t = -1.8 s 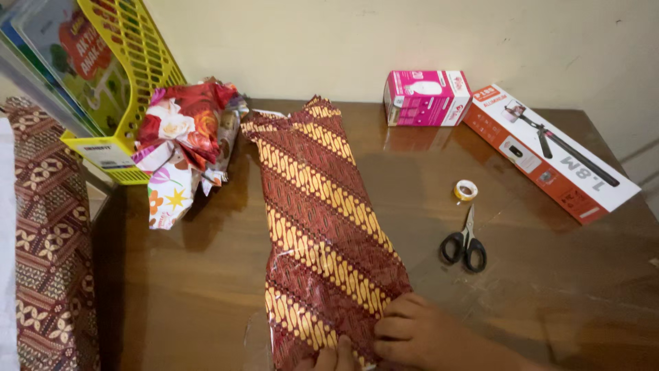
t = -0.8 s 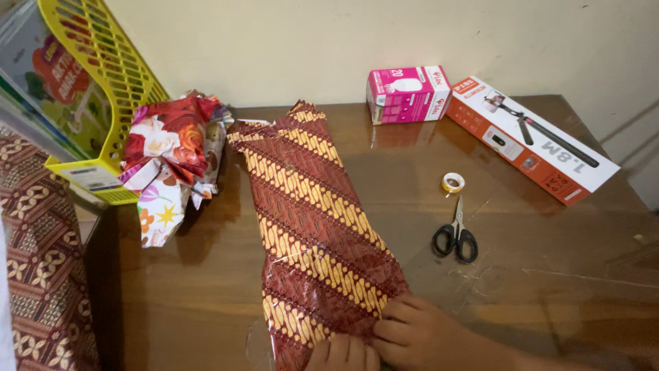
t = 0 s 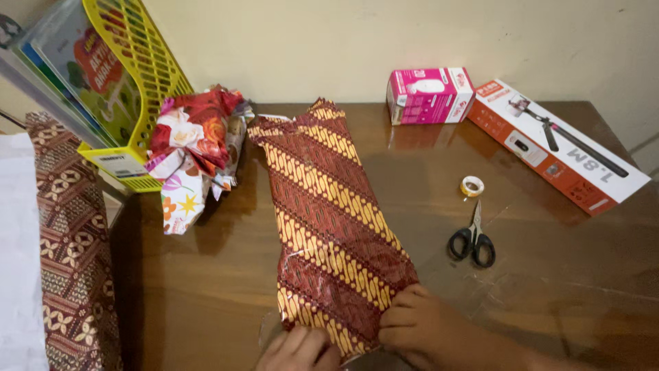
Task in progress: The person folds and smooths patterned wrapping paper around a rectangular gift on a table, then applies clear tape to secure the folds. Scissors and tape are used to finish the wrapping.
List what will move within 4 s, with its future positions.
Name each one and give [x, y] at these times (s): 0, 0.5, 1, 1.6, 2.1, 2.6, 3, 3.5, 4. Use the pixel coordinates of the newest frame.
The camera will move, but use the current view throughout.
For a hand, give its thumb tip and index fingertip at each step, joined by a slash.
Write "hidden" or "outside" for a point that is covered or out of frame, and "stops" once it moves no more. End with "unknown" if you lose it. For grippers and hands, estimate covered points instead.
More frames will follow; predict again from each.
left hand: [327, 368]/[328, 354] [311, 366]/[309, 346] [304, 358]/[303, 353] [306, 364]/[299, 355] [331, 352]/[337, 334] [353, 338]/[354, 328] [352, 339]/[361, 325] [354, 349]/[356, 329] [360, 339]/[348, 327]
right hand: [392, 352]/[383, 344] [389, 348]/[385, 340] [411, 348]/[394, 337] [431, 335]/[418, 332] [418, 319]/[409, 310] [425, 322]/[409, 301] [405, 334]/[394, 312] [410, 344]/[395, 318] [413, 356]/[403, 320]

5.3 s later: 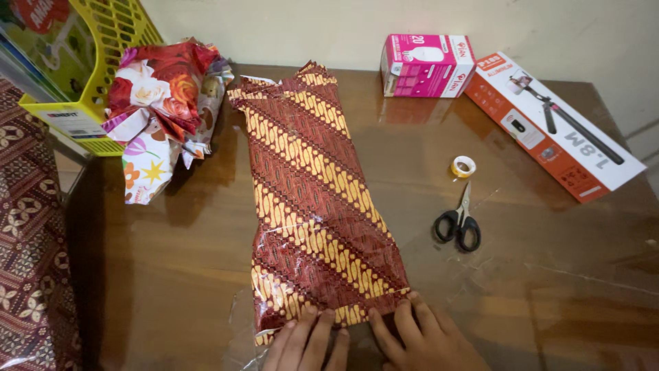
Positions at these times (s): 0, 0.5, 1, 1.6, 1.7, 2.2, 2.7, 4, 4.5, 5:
left hand: [343, 340]/[338, 325] [309, 346]/[312, 324] [272, 333]/[263, 320] [291, 334]/[288, 325] [322, 337]/[317, 323] [347, 360]/[336, 317] [318, 358]/[315, 327] [335, 366]/[326, 317] [338, 342]/[330, 322] [368, 331]/[360, 312]
right hand: [384, 352]/[376, 309] [382, 356]/[380, 307] [380, 359]/[381, 308] [384, 364]/[380, 308] [385, 363]/[381, 309] [382, 366]/[360, 317] [389, 370]/[370, 314] outside/[363, 315] [386, 334]/[368, 315] [407, 300]/[404, 291]

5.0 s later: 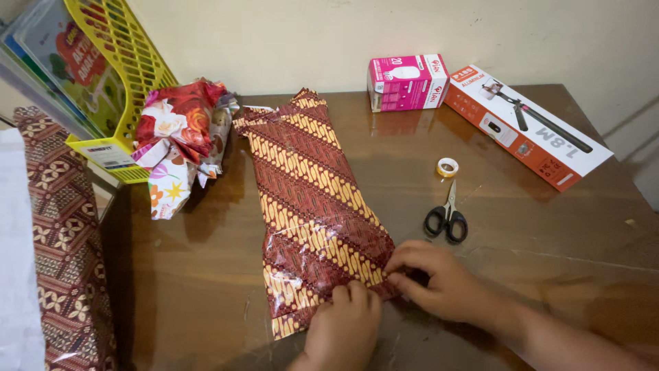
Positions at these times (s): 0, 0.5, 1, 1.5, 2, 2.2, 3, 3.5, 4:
gift wrapped in maroon and gold batik paper: [313, 209] [320, 200] [346, 196] [367, 199] [373, 173] [352, 189] [334, 209] stops
left hand: [367, 317]/[360, 300] [377, 287]/[387, 261] [412, 294]/[410, 260] [313, 204]/[292, 187] [347, 211]/[334, 190] [296, 190]/[348, 186] [301, 202]/[286, 191] [364, 332]/[362, 315] [344, 328]/[347, 316]
right hand: [395, 281]/[392, 273] [425, 234]/[429, 224] [411, 264]/[390, 258] [437, 240]/[414, 233] [450, 274]/[441, 235] [422, 315]/[408, 275] [388, 322]/[369, 295] [388, 326]/[377, 307] [398, 329]/[389, 308]

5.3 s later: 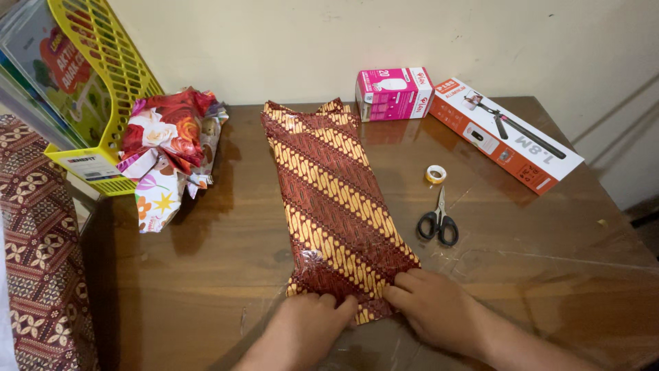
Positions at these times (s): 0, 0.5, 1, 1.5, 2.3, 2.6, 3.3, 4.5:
left hand: [336, 321]/[344, 306] [336, 316]/[341, 307] [313, 328]/[318, 307] [288, 321]/[282, 312] [299, 326]/[285, 314] [364, 329]/[365, 313] [346, 332]/[346, 319] [359, 332]/[362, 304]
right hand: [400, 310]/[387, 296] [398, 319]/[394, 306] [405, 319]/[386, 309] [414, 319]/[385, 305] [409, 326]/[391, 301] [406, 330]/[389, 305] [400, 345]/[376, 309] [404, 340]/[378, 305]

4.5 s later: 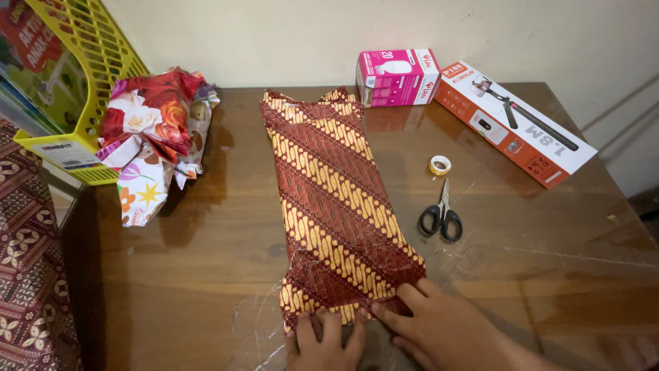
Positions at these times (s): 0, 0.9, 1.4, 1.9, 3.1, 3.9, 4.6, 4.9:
gift wrapped in maroon and gold batik paper: [336, 202] [338, 199] [335, 216] [339, 211] [304, 202] [323, 208] stops
left hand: [354, 335]/[358, 307] [341, 333]/[339, 303] [330, 266]/[293, 238] [304, 221]/[301, 217] [256, 183]/[290, 187] [315, 342]/[321, 322] [323, 323]/[332, 312] [334, 328]/[337, 316]
right hand: [401, 347]/[375, 309] [398, 316]/[386, 294] [417, 276]/[434, 261] [422, 289]/[425, 259] [341, 333]/[330, 321] [367, 327]/[365, 308] [389, 324]/[379, 301] [388, 328]/[377, 302]

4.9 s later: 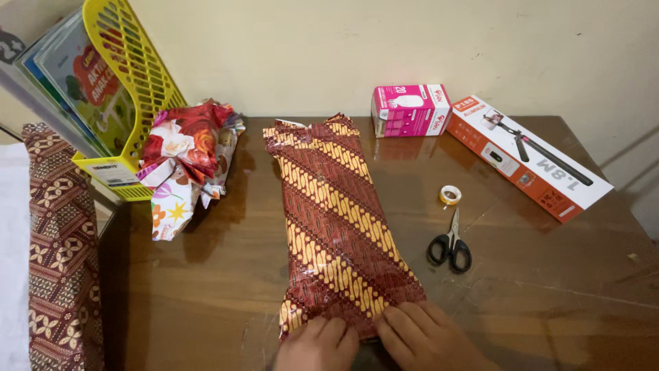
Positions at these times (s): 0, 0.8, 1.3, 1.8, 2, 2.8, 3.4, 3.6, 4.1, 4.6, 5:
left hand: [343, 345]/[346, 333] [341, 337]/[328, 324] [321, 340]/[313, 316] [308, 329]/[297, 318] [304, 327]/[293, 310] [307, 323]/[305, 309] [356, 324]/[349, 313] [359, 316]/[349, 310] [362, 308]/[351, 300] [356, 315]/[348, 306] [346, 328]/[353, 311]
right hand: [396, 347]/[385, 321] [386, 321]/[394, 314] [386, 316]/[398, 310] [386, 312]/[410, 301] [385, 307]/[402, 297] [393, 325]/[402, 303] [403, 319]/[403, 308] [400, 319]/[402, 306] [411, 321]/[399, 301] [408, 321]/[395, 304] [403, 321]/[391, 301]

